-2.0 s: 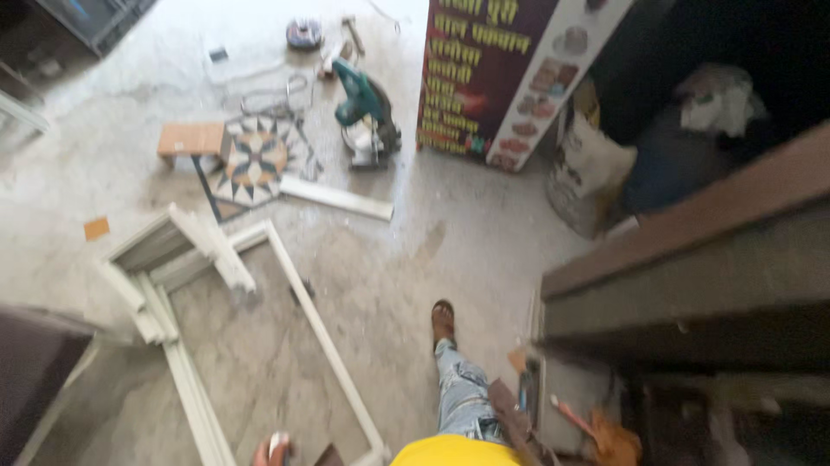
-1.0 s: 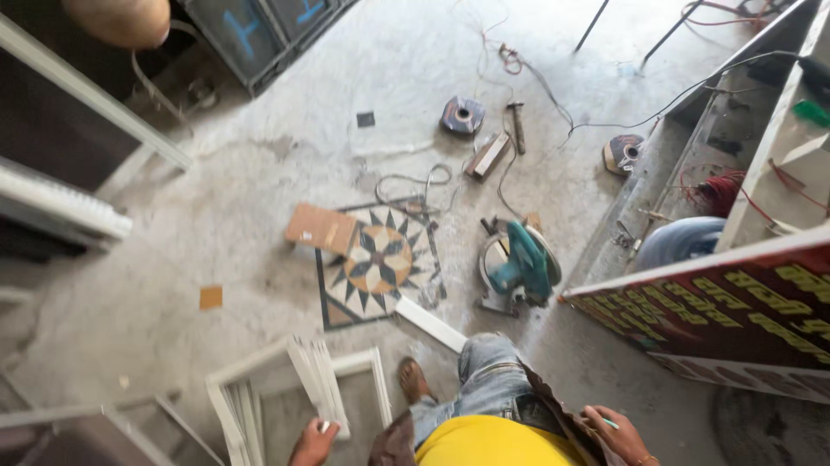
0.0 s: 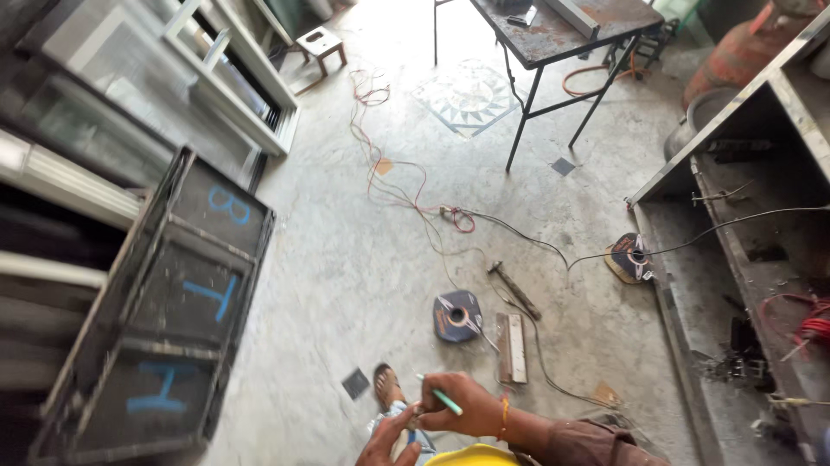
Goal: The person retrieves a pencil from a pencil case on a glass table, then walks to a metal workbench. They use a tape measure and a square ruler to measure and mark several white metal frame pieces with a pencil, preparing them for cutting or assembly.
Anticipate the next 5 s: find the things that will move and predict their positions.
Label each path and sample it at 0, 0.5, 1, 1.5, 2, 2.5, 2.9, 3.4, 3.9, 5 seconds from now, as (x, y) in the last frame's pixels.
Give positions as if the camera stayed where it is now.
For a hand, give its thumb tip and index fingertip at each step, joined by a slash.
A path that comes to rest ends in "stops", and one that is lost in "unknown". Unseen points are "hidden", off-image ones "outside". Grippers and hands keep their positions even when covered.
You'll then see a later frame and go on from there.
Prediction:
mint green pencil: (445, 400) (413, 198) (440, 45) (472, 5) outside outside outside outside (508, 4) (504, 8)
silver tape measure: (415, 434) (374, 213) (387, 63) outside outside outside outside outside outside outside
left hand: (419, 430)/(417, 395) (375, 219)/(381, 210) (359, 100)/(359, 105) outside outside outside outside outside outside outside
right hand: (421, 425)/(434, 411) (388, 204)/(397, 204) (421, 43)/(425, 49) outside/(465, 6) outside/(509, 2) outside outside/(535, 1) outside outside/(513, 5) (503, 4)/(509, 9)

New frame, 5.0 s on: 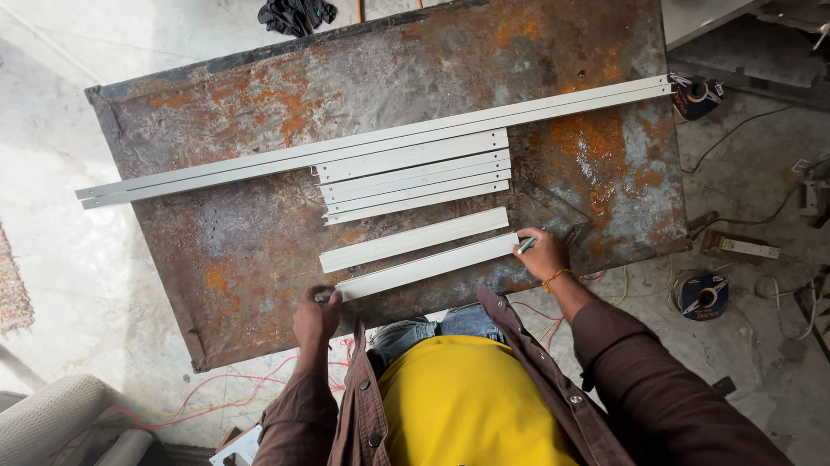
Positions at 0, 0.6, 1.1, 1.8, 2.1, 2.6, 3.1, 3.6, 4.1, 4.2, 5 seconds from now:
mint green pencil: (528, 245) (517, 241) (521, 239) (524, 245) (450, 280) (544, 220) (525, 221) (525, 220) (524, 218) (526, 219) (539, 222)
silver tape measure: (323, 296) (320, 288) (322, 289) (332, 324) (409, 293) (313, 277) (314, 267) stops
left hand: (338, 290)/(325, 286) (333, 284)/(317, 269) (335, 281)/(323, 271) (329, 296)/(337, 298) (421, 308)/(398, 276) (322, 272)/(320, 272) (322, 266)/(320, 258) stops
right hand: (510, 243)/(517, 231) (500, 241)/(504, 222) (504, 240)/(508, 222) (503, 245)/(511, 233) (430, 288)/(431, 283) (517, 217)/(524, 212) (507, 216)/(514, 211) (506, 218)/(513, 214) (506, 218)/(513, 213) (506, 217)/(513, 212) (518, 212)/(519, 203)

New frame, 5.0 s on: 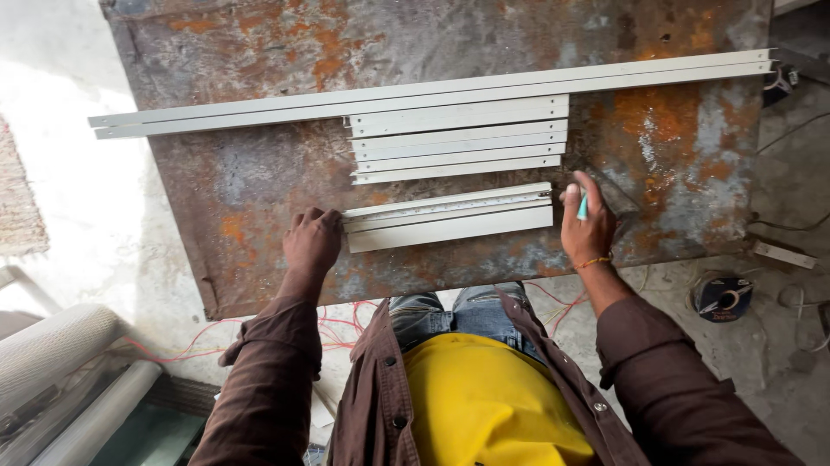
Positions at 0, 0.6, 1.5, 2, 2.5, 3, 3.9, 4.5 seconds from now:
mint green pencil: (584, 205) (474, 221) (478, 218) (479, 219) (494, 218) (482, 217) (490, 217) (501, 223)
right hand: (562, 191)/(564, 181) (455, 219)/(454, 211) (458, 217)/(457, 212) (459, 218)/(456, 212) (466, 211)/(460, 206) (460, 210)/(460, 198) (466, 207)/(464, 200) (477, 219)/(478, 214)

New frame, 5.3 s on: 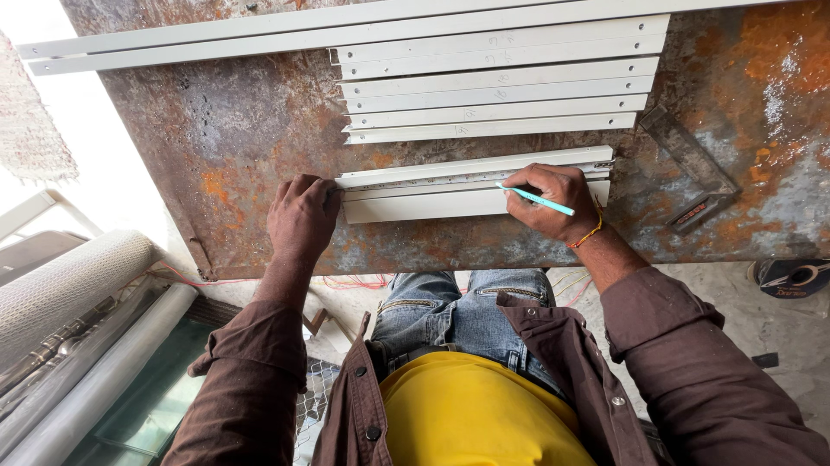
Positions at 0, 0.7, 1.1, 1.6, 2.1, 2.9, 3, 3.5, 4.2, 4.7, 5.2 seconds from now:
mint green pencil: (538, 199) (526, 202) (483, 200) (482, 200) (482, 199) (609, 254) (570, 234) (523, 209) (547, 230) (546, 251) (551, 247)
silver tape measure: (333, 192) (332, 190) (333, 190) (333, 191) (334, 191) (260, 217) (251, 211) stops
short white metal frame piece: (476, 205) (476, 205) (476, 205) (476, 205) (476, 205) (476, 205) (476, 205) (486, 224) (502, 242) (490, 246) (496, 243)
short white metal frame piece: (476, 172) (476, 172) (476, 172) (476, 172) (476, 172) (476, 172) (476, 172) (489, 201) (497, 221) stops
left hand: (340, 194)/(333, 187) (340, 194)/(333, 186) (339, 193)/(332, 187) (340, 194)/(333, 188) (339, 193)/(332, 186) (294, 225)/(262, 190) (312, 223)/(272, 182) (399, 237)/(387, 179) (387, 227)/(376, 221) (375, 227)/(365, 218) (378, 219)/(372, 212)
right hand: (508, 190)/(510, 184) (496, 196)/(499, 190) (463, 199)/(460, 189) (460, 198)/(457, 187) (461, 198)/(457, 188) (577, 250)/(587, 225) (546, 244)/(559, 209) (515, 234)/(510, 196) (531, 252)/(531, 216) (532, 256)/(532, 240) (538, 250)/(540, 235)

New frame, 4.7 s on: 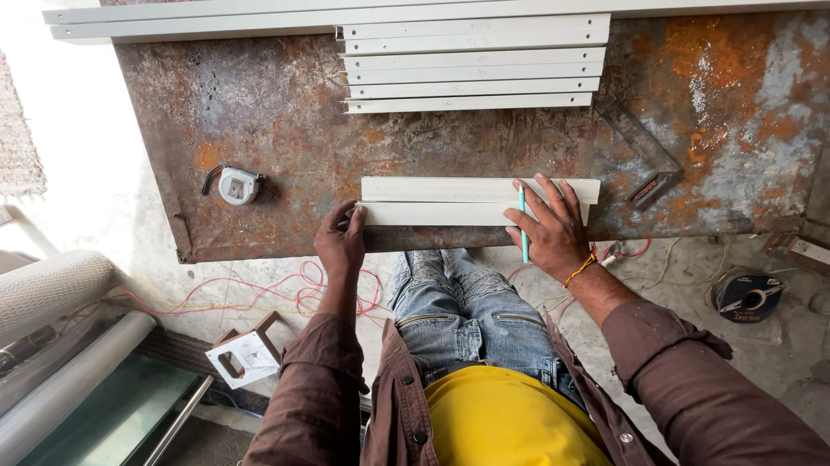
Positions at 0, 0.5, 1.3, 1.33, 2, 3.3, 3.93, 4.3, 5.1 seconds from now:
mint green pencil: (523, 224) (527, 223) (528, 203) (527, 203) (524, 203) (686, 262) (522, 193) (513, 191) (516, 206)
short white metal frame piece: (472, 215) (478, 212) (480, 192) (480, 192) (478, 192) (485, 194) (483, 192) (481, 201) (484, 213)
short white metal frame piece: (480, 190) (479, 189) (481, 168) (481, 167) (478, 167) (483, 170) (483, 168) (481, 177) (484, 191)
metal try square: (647, 150) (647, 150) (647, 150) (647, 150) (647, 150) (626, 211) (413, 207) (428, 208) (445, 203)
left hand: (361, 209)/(352, 203) (365, 200)/(358, 196) (366, 191)/(360, 185) (366, 191)/(360, 185) (360, 184)/(356, 185) (518, 295)/(518, 254) (418, 250)/(417, 228) (418, 251)/(422, 232) (431, 253)/(453, 206)
right hand: (510, 230)/(509, 213) (516, 227)/(517, 211) (520, 206)/(516, 196) (520, 206)/(516, 195) (519, 204)/(515, 192) (641, 250)/(660, 247) (505, 211)/(515, 185) (509, 213)/(505, 186) (513, 226)/(505, 203)

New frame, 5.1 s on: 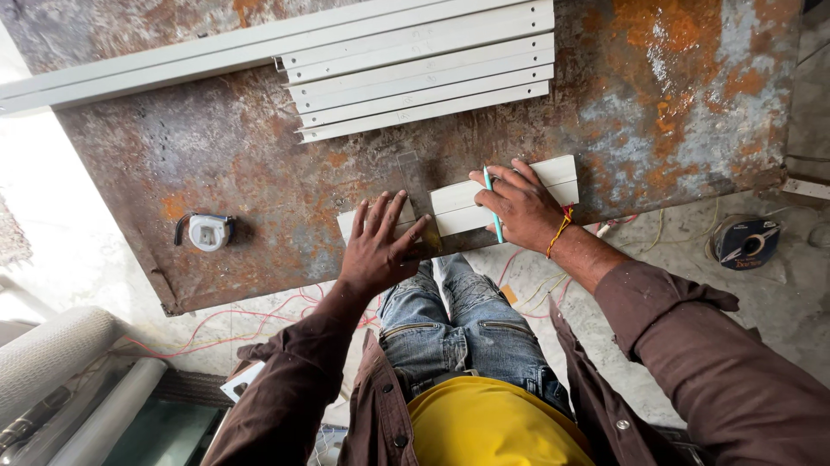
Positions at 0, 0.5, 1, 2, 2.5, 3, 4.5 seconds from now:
mint green pencil: (493, 205) (501, 214) (455, 219) (469, 246) (494, 256) (509, 177) (529, 203)
metal try square: (420, 214) (422, 212) (420, 210) (419, 208) (419, 208) (427, 212) (465, 194)
left hand: (416, 265)/(428, 216) (417, 261)/(428, 216) (416, 263)/(429, 216) (419, 262)/(429, 215) (418, 262)/(428, 215) (423, 265)/(436, 214) (463, 256)/(475, 204)
right hand: (494, 225)/(481, 204) (479, 222)/(478, 195) (445, 220)/(446, 206) (462, 249)/(457, 230) (480, 261)/(474, 238) (518, 219)/(497, 172) (522, 204)/(517, 184)

